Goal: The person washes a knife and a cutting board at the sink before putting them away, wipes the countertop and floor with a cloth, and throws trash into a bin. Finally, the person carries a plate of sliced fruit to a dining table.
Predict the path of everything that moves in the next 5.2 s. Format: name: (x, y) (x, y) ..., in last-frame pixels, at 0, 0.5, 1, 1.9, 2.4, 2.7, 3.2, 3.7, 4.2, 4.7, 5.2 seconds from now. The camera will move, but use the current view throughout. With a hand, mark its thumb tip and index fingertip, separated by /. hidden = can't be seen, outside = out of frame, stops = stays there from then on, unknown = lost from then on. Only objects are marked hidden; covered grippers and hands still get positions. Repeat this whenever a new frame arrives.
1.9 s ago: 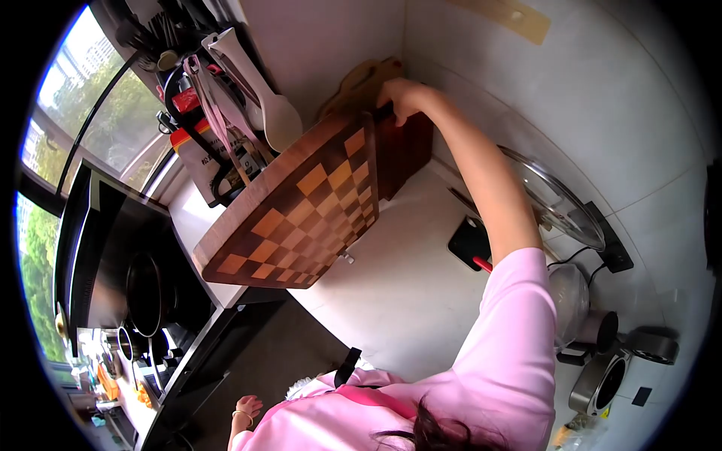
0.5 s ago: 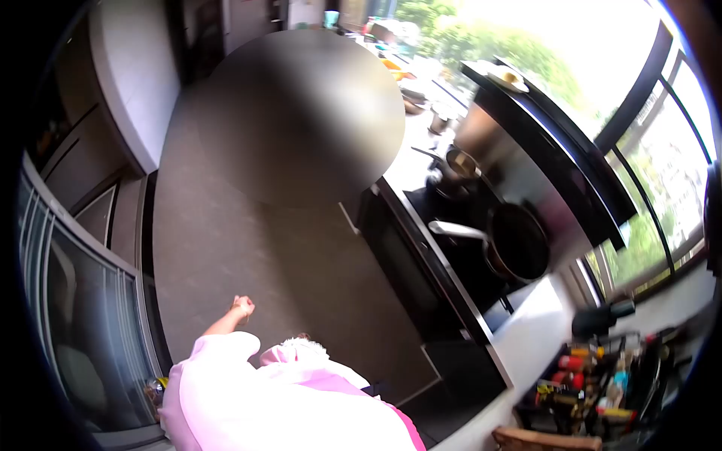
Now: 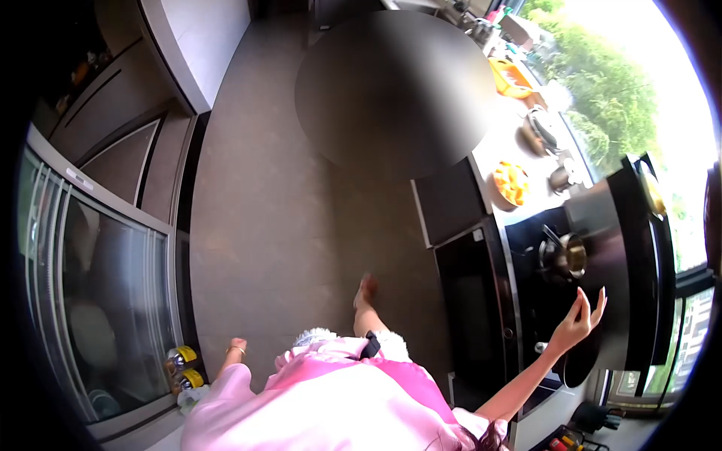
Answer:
mint green cleaning cloth: outside outside outside outside outside outside (454, 63) (489, 124) (471, 72) (474, 121) (494, 101)
left hand: (245, 343)/(244, 343) (246, 294)/(245, 295) (247, 99)/(248, 100) (319, 36)/(319, 36) (356, 22)/(356, 23) (367, 29)/(367, 30) (361, 39)/(360, 41) (374, 38)/(373, 40) (352, 43)/(351, 44) (369, 41)/(367, 43) (363, 41)/(358, 42)
right hand: (583, 296)/(584, 290) (441, 51)/(437, 64) (415, 39)/(418, 38) outside outside outside (449, 54)/(455, 61) (489, 123)/(496, 131) (461, 64)/(470, 68) (469, 119)/(479, 126) (485, 94)/(494, 99)

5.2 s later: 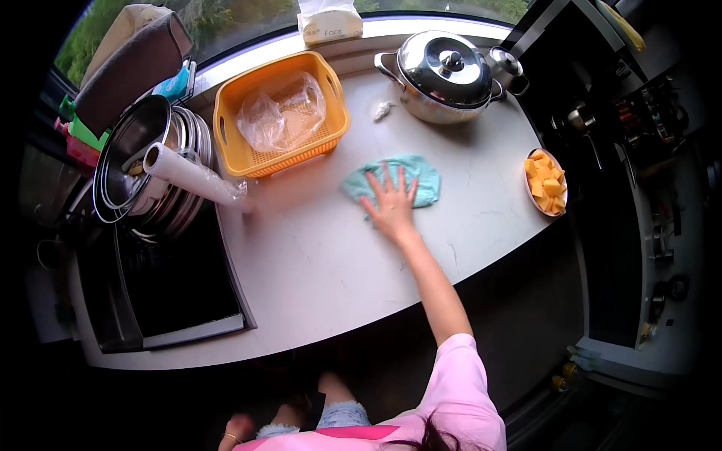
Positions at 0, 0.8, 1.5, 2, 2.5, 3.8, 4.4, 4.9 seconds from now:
mint green cleaning cloth: (394, 182) (335, 315) (425, 373) (416, 346) (378, 319) (416, 313) (334, 293) (292, 307)
left hand: (243, 418)/(248, 422) (265, 418)/(267, 417) (295, 418)/(295, 418) (289, 376)/(290, 376) (394, 360)/(391, 362) (319, 321)/(315, 318) (317, 382)/(317, 380) (324, 380)/(324, 377)
right hand: (366, 201)/(372, 177) (314, 337)/(314, 322) (427, 379)/(430, 372) (414, 348)/(417, 344) (379, 330)/(380, 328) (416, 312)/(416, 306) (336, 291)/(338, 283) (293, 308)/(287, 306)

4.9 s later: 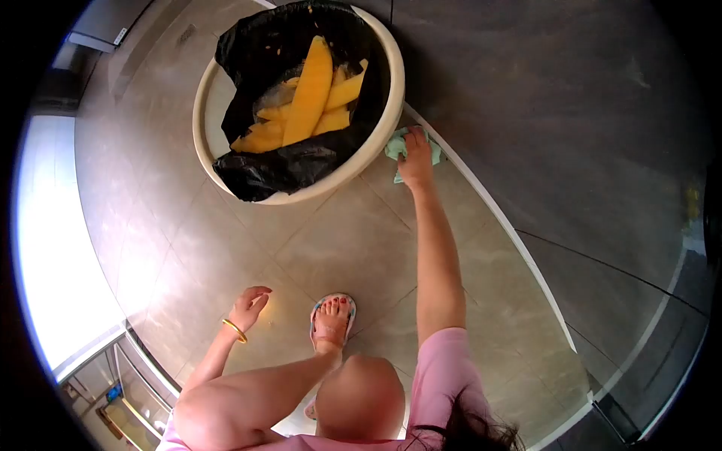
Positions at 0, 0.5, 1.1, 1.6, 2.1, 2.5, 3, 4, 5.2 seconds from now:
mint green cleaning cloth: (411, 149) (470, 275) (437, 164) (373, 198) (244, 77) (331, 32) (462, 186) (225, 209) (379, 241)
round trash bin with black liner: (299, 104) (299, 104) (299, 104) (299, 104) (299, 104) (299, 104) (234, 167) (196, 209) (193, 202)
left hand: (265, 297)/(269, 291) (270, 302)/(275, 295) (257, 308)/(262, 303) (268, 307)/(274, 301) (281, 303)/(286, 298) (259, 242)/(270, 216) (181, 248)/(187, 233) (167, 278)/(168, 261) (173, 281)/(179, 265)
right hand: (408, 153)/(409, 137) (470, 271)/(479, 259) (427, 173)/(438, 160) (366, 198)/(360, 185) (250, 100)/(249, 42) (358, 10)/outside (461, 190)/(475, 178) (230, 224)/(239, 170) (380, 243)/(379, 232)

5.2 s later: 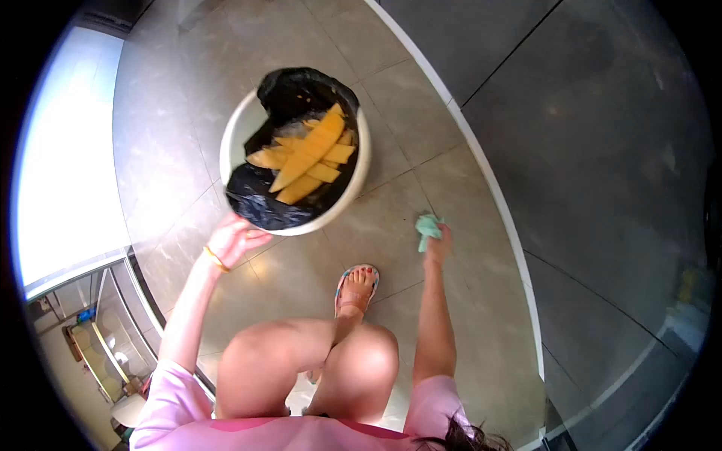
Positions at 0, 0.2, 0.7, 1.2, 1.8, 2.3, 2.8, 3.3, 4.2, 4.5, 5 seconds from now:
mint green cleaning cloth: (428, 230) (444, 241) (387, 243) (367, 282) hidden hidden hidden hidden hidden hidden hidden
round trash bin with black liner: (296, 153) (295, 150) (297, 144) (297, 150) (258, 137) stops
left hand: (250, 221)/(257, 207) (253, 224)/(260, 212) (238, 193)/(244, 182) (239, 194)/(248, 179) (75, 185)/(90, 190) unknown
right hand: (428, 231)/(430, 222) (444, 244)/(458, 227) (377, 238)/(392, 234) (372, 274)/(380, 268) unknown

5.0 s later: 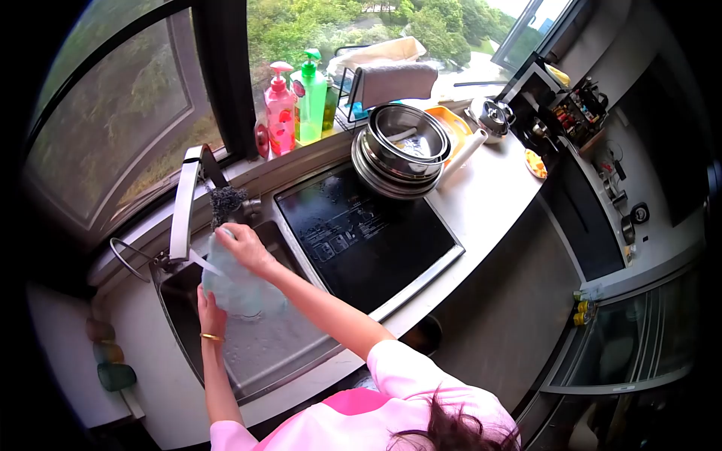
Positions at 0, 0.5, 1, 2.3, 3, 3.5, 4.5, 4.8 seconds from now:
mint green cleaning cloth: (239, 278) (254, 287) (260, 270) (269, 282) (258, 278) (257, 264) (282, 259) (281, 285)
left hand: (211, 286)/(213, 279) (222, 270)/(234, 266) (249, 274)/(244, 269) (221, 276)/(229, 268) (224, 277)/(221, 278) (205, 273)/(206, 255) (246, 281)/(230, 275) (272, 301)/(277, 309)
right hand: (214, 240)/(217, 248) (210, 265)/(219, 275) (258, 259)/(246, 264) (280, 306)/(267, 301) (228, 268)/(225, 279) (213, 276)/(218, 270) (251, 273)/(241, 283) (290, 300)/(282, 309)

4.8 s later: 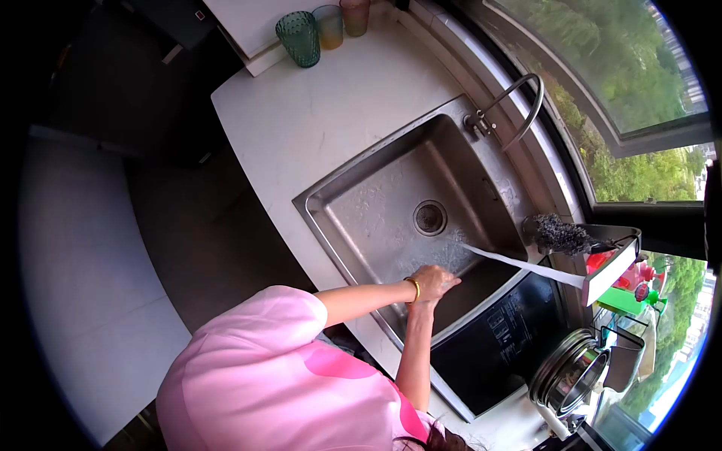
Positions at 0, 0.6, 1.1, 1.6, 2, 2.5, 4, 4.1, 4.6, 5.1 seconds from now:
mint green cleaning cloth: (457, 272) (386, 281) (266, 160) (403, 100) (418, 195) (468, 252) (490, 258) (498, 265) (517, 288) (405, 288)
left hand: (459, 285)/(447, 285) (352, 203)/(361, 200) (199, 136)/(210, 136) (239, 121)/(246, 124) (387, 176)/(396, 173) (482, 237)/(488, 240) (498, 253)/(498, 250) (504, 269)/(503, 258) (544, 303)/(528, 295) (426, 265)/(419, 277)
right hand: (446, 282)/(432, 270) (401, 280)/(391, 268) (248, 174)/(242, 156) (389, 106)/(391, 86) (435, 214)/(444, 204) (502, 253)/(501, 241) (550, 258)/(547, 246) (532, 265)/(515, 246) (519, 282)/(510, 268) (425, 285)/(408, 277)

